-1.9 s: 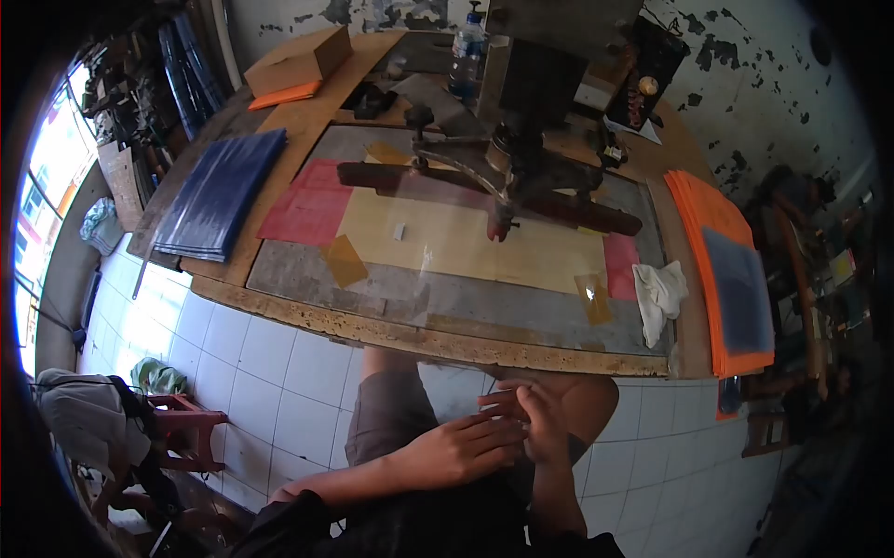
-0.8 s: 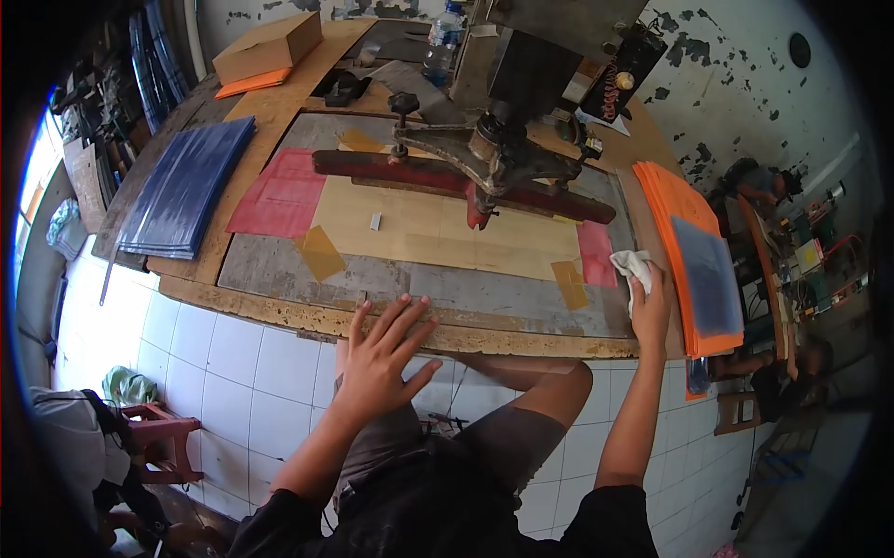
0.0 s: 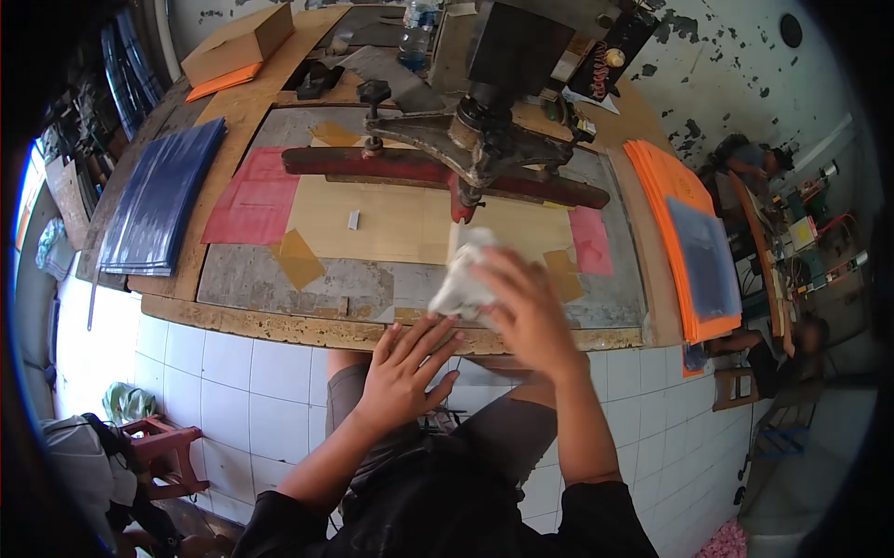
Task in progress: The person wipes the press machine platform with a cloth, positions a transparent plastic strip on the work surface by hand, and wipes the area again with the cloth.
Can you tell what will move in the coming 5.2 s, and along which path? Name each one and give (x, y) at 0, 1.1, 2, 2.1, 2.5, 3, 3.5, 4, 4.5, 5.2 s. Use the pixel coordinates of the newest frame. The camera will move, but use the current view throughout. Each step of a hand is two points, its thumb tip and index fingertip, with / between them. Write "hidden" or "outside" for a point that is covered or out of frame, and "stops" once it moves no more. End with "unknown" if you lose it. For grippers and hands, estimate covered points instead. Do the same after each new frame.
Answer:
white cloth: (467, 279) (529, 278) (489, 295) (486, 299) (569, 251) (568, 259) (454, 265) (553, 304) (523, 281) (591, 282)
left hand: (450, 372)/(458, 334) (450, 374)/(458, 337) (434, 335)/(439, 313) (427, 324)/(433, 290) (436, 326)/(429, 292) (435, 328)/(430, 284) (436, 329)/(419, 254) (438, 326)/(441, 287) (430, 316)/(431, 277) (422, 323)/(433, 282)
right hand: (495, 296)/(488, 265) (516, 314)/(525, 277) (483, 343)/(486, 300) (483, 343)/(487, 301) (561, 278)/(575, 246) (565, 283)/(580, 253) (457, 308)/(454, 268) (552, 339)/(566, 301) (524, 307)/(539, 271) (582, 298)/(605, 273)

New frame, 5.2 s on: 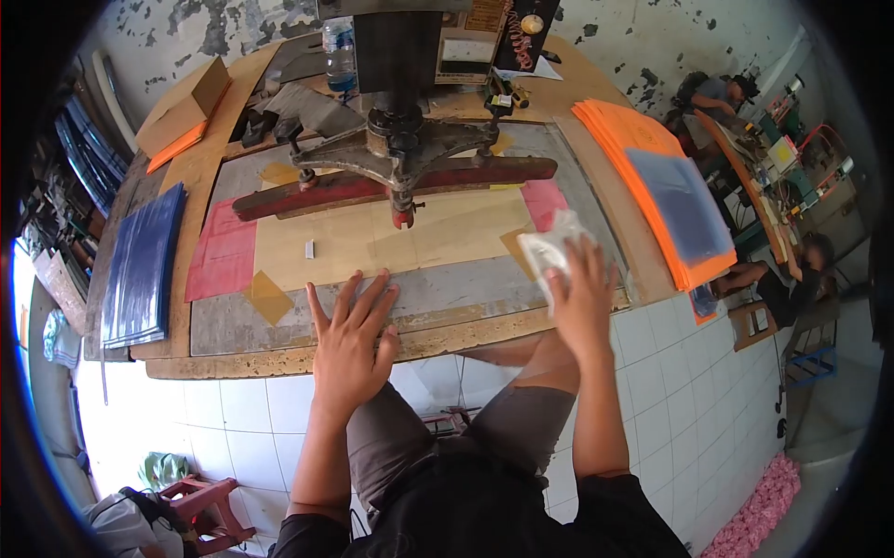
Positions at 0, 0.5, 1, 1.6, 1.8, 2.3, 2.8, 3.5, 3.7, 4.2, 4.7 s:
white cloth: (556, 254) (537, 286) (468, 331) (524, 306) (524, 306) (537, 298) (537, 296) (497, 251) (427, 312) (453, 315) (518, 258)
left hand: (388, 332)/(390, 291) (398, 331)/(393, 291) (403, 332)/(393, 289) (414, 337)/(399, 282) (496, 341)/(501, 290) (507, 341)/(515, 304) (510, 341)/(525, 302) (408, 309)/(407, 271) (392, 309)/(401, 272) (401, 305)/(405, 272) (407, 301)/(407, 272)
right hand: (551, 273)/(569, 241) (544, 306)/(555, 273) (464, 316)/(477, 300) (657, 270)/(612, 211) (666, 263)/(609, 192) (525, 309)/(519, 228) (507, 380)/(535, 315) (481, 273)/(494, 224) (433, 368)/(415, 327) (448, 356)/(442, 312) (507, 282)/(509, 242)

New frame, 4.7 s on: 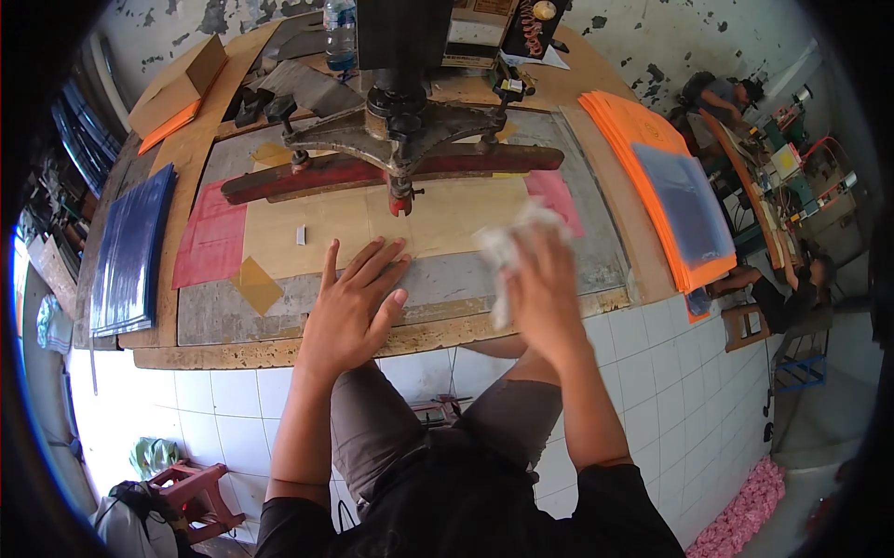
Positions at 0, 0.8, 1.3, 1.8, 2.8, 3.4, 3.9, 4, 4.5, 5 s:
white cloth: (520, 251) (528, 297) (442, 320) (586, 289) (454, 327) (604, 257) (635, 269) stops
transparent plastic sheet: (471, 287) (471, 287) (471, 287) (471, 287) (471, 287) (471, 287) (471, 299) (472, 306) (494, 358) (455, 291)
left hand: (403, 294)/(403, 262) (408, 300)/(403, 260) (410, 303)/(403, 261) (413, 300)/(406, 262) (409, 300)/(403, 260) (413, 307)/(402, 267) (406, 381)/(405, 334) (399, 382)/(407, 344) (367, 378)/(363, 371) (334, 284)/(297, 236)
right hand: (507, 275)/(512, 234) (509, 340)/(518, 304) (431, 363)/(419, 338) (573, 322)/(577, 297) (428, 382)/(414, 343) (601, 265)/(599, 245) (525, 357)/(532, 331) (543, 347)/(550, 330) (640, 354)/(639, 350) (573, 281)/(586, 256)

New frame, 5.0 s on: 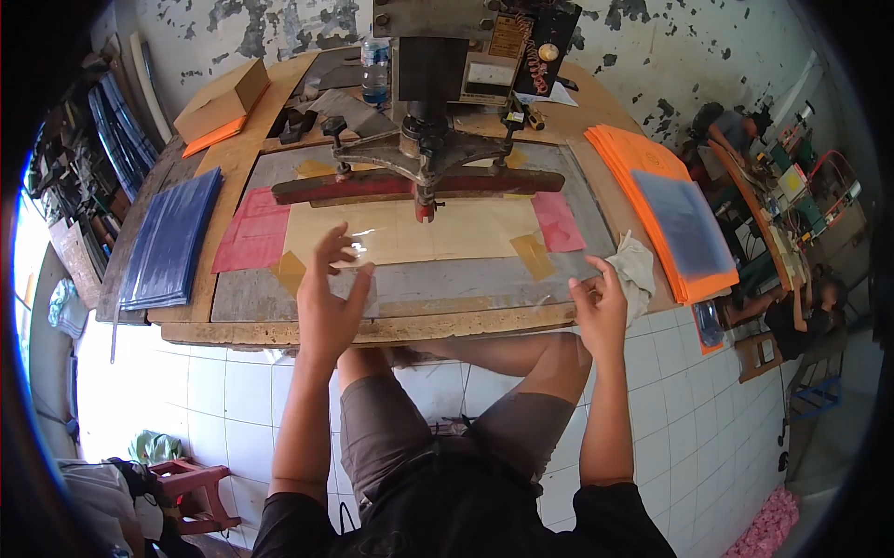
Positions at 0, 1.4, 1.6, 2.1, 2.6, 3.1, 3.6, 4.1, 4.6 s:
white cloth: (633, 272) (460, 264) (540, 231) (545, 219) (433, 249) (426, 233) (401, 259) (489, 242) (432, 273)
left hand: (367, 269)/(342, 224) (413, 337)/(414, 293) (416, 336)/(417, 291) (417, 337)/(417, 291) (420, 337)/(417, 290) (421, 337)/(413, 292) (417, 338)/(414, 293) (420, 340)/(415, 284) (420, 340)/(382, 248)
right hand: (571, 283)/(583, 262) (481, 312)/(471, 271) (518, 266)/(529, 236) (531, 243)/(541, 221) (452, 291)/(446, 261) (450, 265)/(439, 238) (432, 289)/(412, 264) (500, 289)/(490, 255) (441, 320)/(423, 294)

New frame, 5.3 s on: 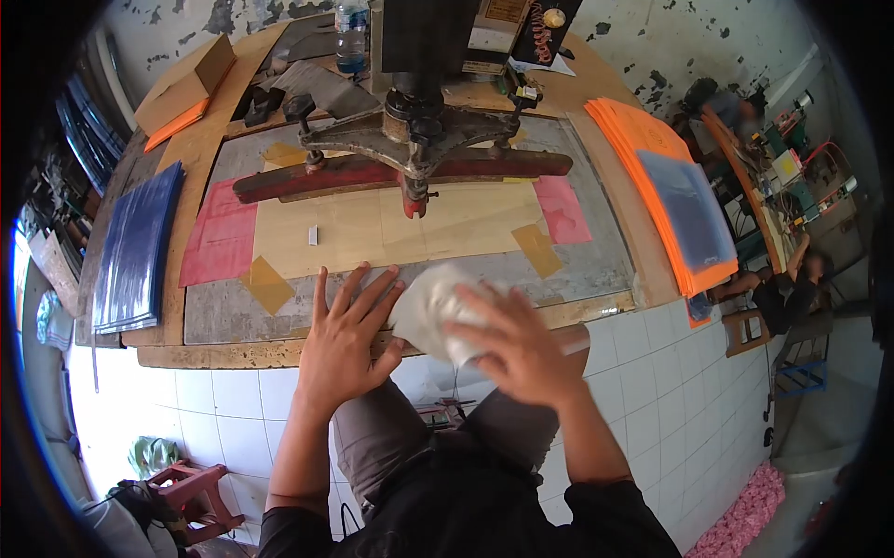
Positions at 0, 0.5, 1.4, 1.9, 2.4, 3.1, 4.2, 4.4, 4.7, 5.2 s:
white cloth: (444, 312) (512, 221) (537, 235) (467, 252) (551, 243) (444, 330) (510, 308) (507, 306) (472, 314) (470, 327)
left hand: (398, 344)/(396, 284) (398, 339)/(398, 284) (390, 297)/(385, 252) (388, 299)/(394, 261) (393, 298)/(399, 260) (397, 297)/(401, 259) (412, 307)/(414, 264) stops
right hand: (478, 358)/(451, 327) (524, 243)/(521, 216) (535, 275)/(537, 240) (465, 305)/(457, 267) (533, 284)/(534, 248) (443, 386)/(425, 350) (519, 348)/(512, 323) (504, 349)/(503, 323) (477, 363)/(467, 338) (470, 373)/(462, 348)

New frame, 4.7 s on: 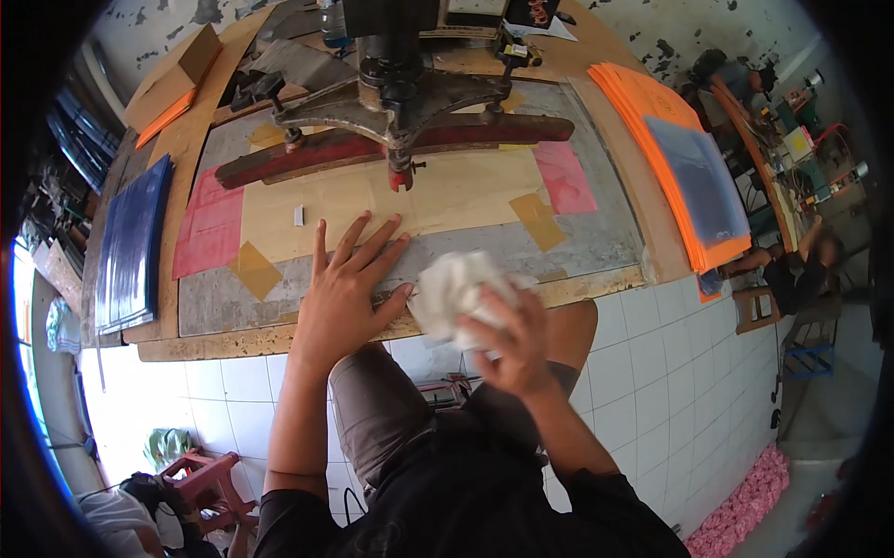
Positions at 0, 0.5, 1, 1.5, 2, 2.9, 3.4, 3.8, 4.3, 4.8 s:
white cloth: (462, 294) (457, 308) (490, 247) (430, 269) (552, 258) (659, 233) stops
transparent plastic sheet: (478, 261) (478, 261) (478, 261) (478, 261) (478, 261) (493, 273) (475, 352) (452, 383) (432, 302) (427, 300)
left hand: (403, 289)/(402, 239) (404, 289)/(403, 238) (402, 289)/(404, 236) (392, 280)/(397, 240) (386, 285)/(398, 242) (419, 356)/(417, 318) (430, 419)/(429, 419) (320, 441)/(287, 370) (329, 307)/(318, 271) (322, 301)/(309, 268)
right hand: (473, 344)/(461, 318) (466, 356)/(456, 329) (493, 297)/(477, 268) (444, 322)/(422, 290) (545, 301)/(545, 272) (616, 304)/(617, 258) (558, 361)/(558, 355) (603, 328)/(580, 325) (563, 277)/(549, 275) (547, 279)/(538, 274)

